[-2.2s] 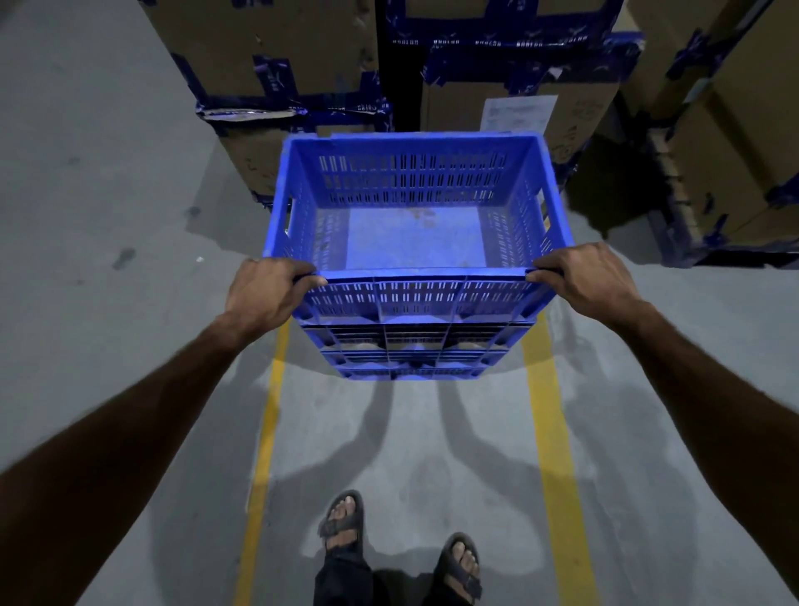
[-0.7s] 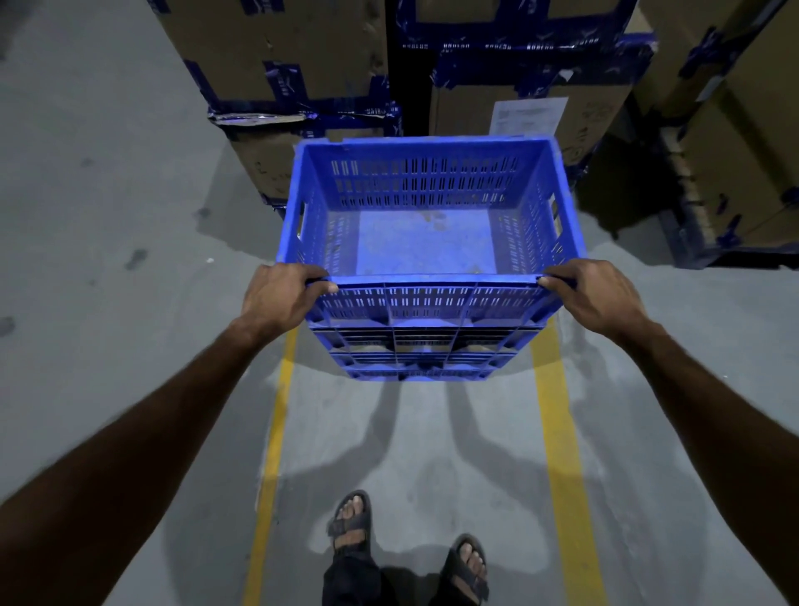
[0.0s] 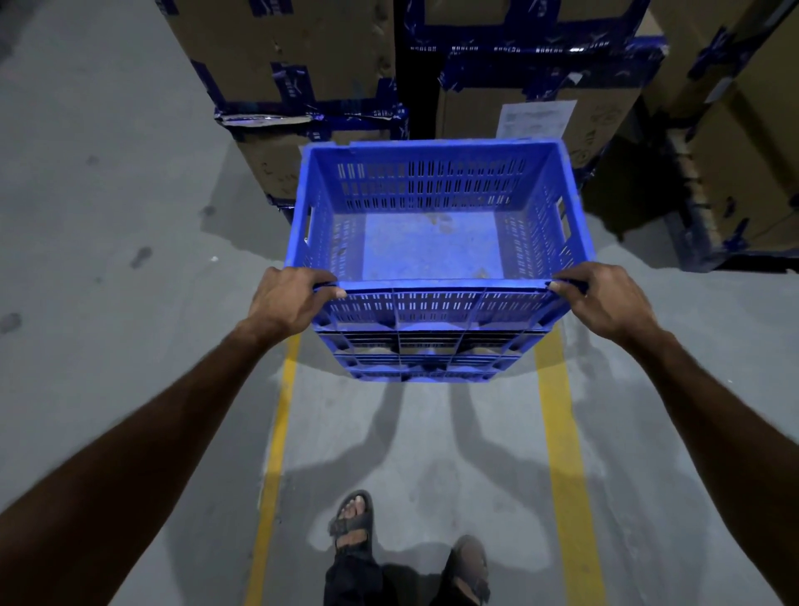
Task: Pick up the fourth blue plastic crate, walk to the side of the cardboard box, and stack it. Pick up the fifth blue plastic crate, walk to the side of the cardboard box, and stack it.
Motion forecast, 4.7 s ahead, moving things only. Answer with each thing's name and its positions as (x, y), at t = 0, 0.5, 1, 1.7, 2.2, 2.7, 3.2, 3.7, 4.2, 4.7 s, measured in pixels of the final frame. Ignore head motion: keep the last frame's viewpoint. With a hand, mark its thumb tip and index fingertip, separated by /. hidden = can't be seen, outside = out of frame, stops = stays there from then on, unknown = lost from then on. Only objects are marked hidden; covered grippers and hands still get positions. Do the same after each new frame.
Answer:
blue plastic crate with solid bottom: (433, 232) (433, 232) (433, 240) (429, 250) (433, 255) (432, 258) (431, 254) (433, 252) (436, 242) (436, 242)
left hand: (341, 285)/(331, 283) (340, 285)/(330, 280) (316, 235)/(302, 213) (316, 219)/(305, 227) (316, 212)/(303, 222) (318, 214)/(307, 222) (313, 215)/(301, 228) (311, 223)/(275, 214) (351, 283)/(329, 243) (514, 488)/(499, 392)
right hand: (555, 281)/(555, 281) (554, 281)/(554, 280) (560, 245)/(573, 222) (562, 216)/(571, 227) (560, 203)/(572, 222) (562, 209)/(573, 227) (569, 218)/(575, 230) (573, 218)/(589, 227) (610, 309)/(643, 302) outside

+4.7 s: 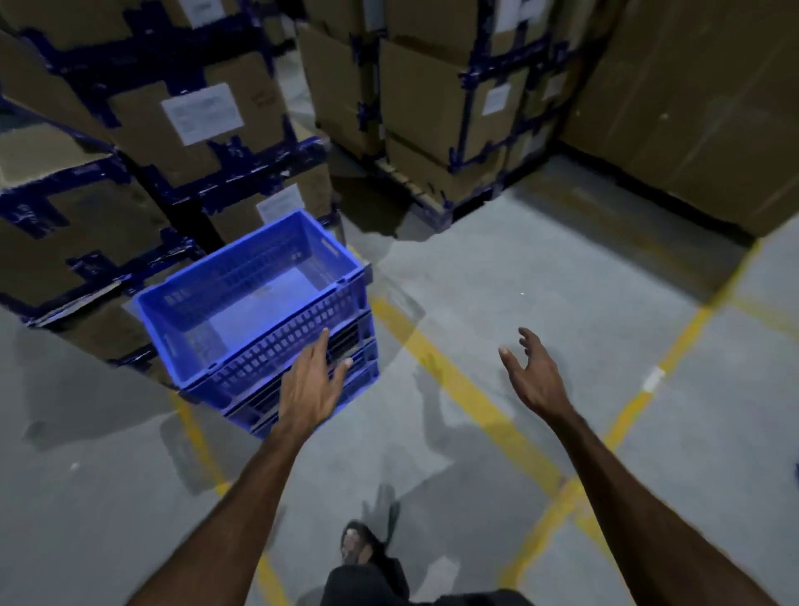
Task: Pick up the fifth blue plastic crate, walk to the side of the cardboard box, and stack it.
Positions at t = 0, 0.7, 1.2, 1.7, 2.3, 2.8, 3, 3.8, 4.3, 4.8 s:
left hand: (349, 358)/(324, 332) (718, 467)/(694, 415) outside outside outside outside outside outside outside outside
right hand: (502, 349)/(521, 332) outside outside outside outside outside outside outside outside outside

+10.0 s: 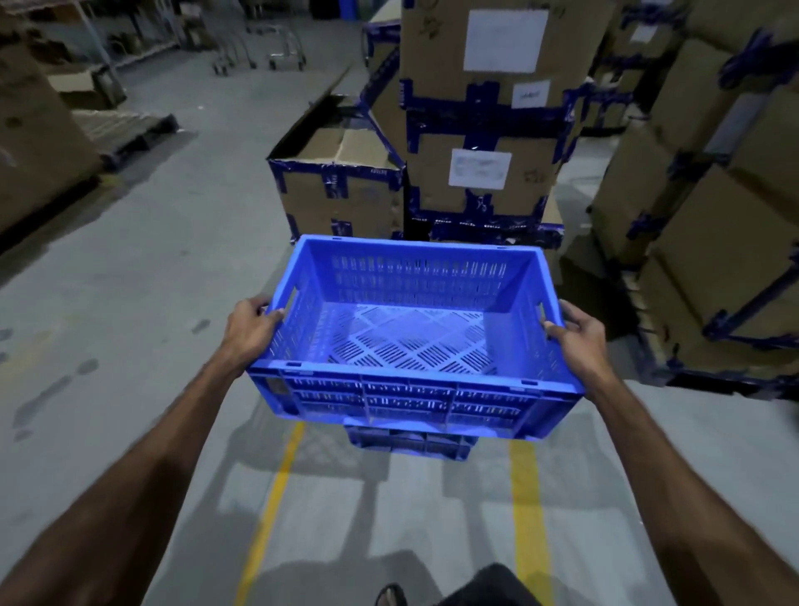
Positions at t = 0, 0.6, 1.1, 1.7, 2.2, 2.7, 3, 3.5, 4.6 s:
blue plastic crate with lattice bottom: (416, 335) (416, 275) (409, 263) (410, 262) (408, 260) (403, 260) (405, 261) (410, 264) (411, 266)
left hand: (281, 311)/(285, 310) (310, 257)/(311, 259) (312, 246)/(313, 246) (320, 247)/(319, 245) (321, 250)/(316, 240) (337, 284)/(322, 291) (342, 288)/(327, 298) stops
right hand: (545, 325)/(547, 302) (521, 269)/(524, 253) (505, 259)/(509, 243) (504, 261)/(509, 248) (505, 270)/(512, 262) (461, 295)/(479, 306) (470, 290)/(486, 302) (473, 299)/(487, 305) (477, 298)/(487, 307)

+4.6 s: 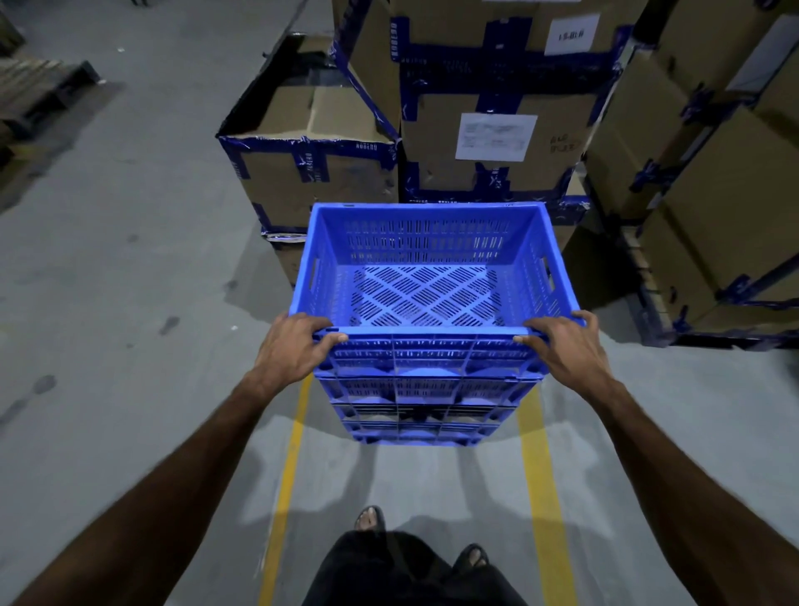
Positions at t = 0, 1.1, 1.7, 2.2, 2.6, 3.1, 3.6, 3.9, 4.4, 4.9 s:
left hand: (344, 331)/(326, 334) (342, 333)/(325, 334) (336, 291)/(322, 277) (335, 275)/(309, 242) (331, 276)/(305, 237) (332, 268)/(303, 233) (326, 277)/(305, 236) (324, 276)/(302, 236) (340, 270)/(312, 242) (331, 298)/(312, 279)
right hand: (519, 328)/(525, 329) (517, 332)/(526, 332) (535, 297)/(545, 285) (534, 271)/(557, 236) (539, 276)/(556, 231) (538, 273)/(555, 231) (534, 275)/(554, 231) (533, 272)/(555, 231) (526, 266)/(554, 236) (562, 288)/(565, 278)

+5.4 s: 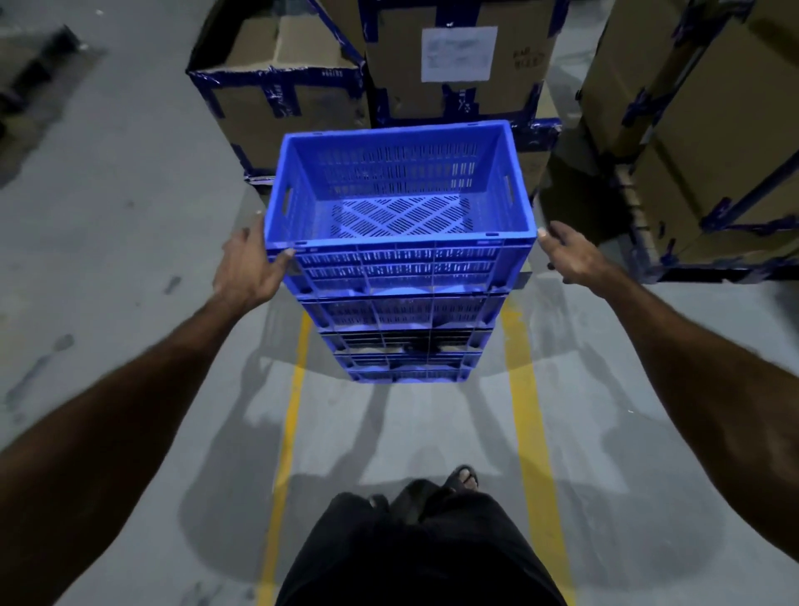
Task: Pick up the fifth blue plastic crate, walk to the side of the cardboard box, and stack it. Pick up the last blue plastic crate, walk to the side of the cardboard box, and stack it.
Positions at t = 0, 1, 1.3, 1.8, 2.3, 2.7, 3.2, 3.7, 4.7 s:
left hand: (292, 248)/(262, 221) (386, 423)/(382, 377) (516, 531)/(513, 473) outside unknown
right hand: (536, 223)/(550, 222) (654, 540)/(671, 520) outside outside unknown

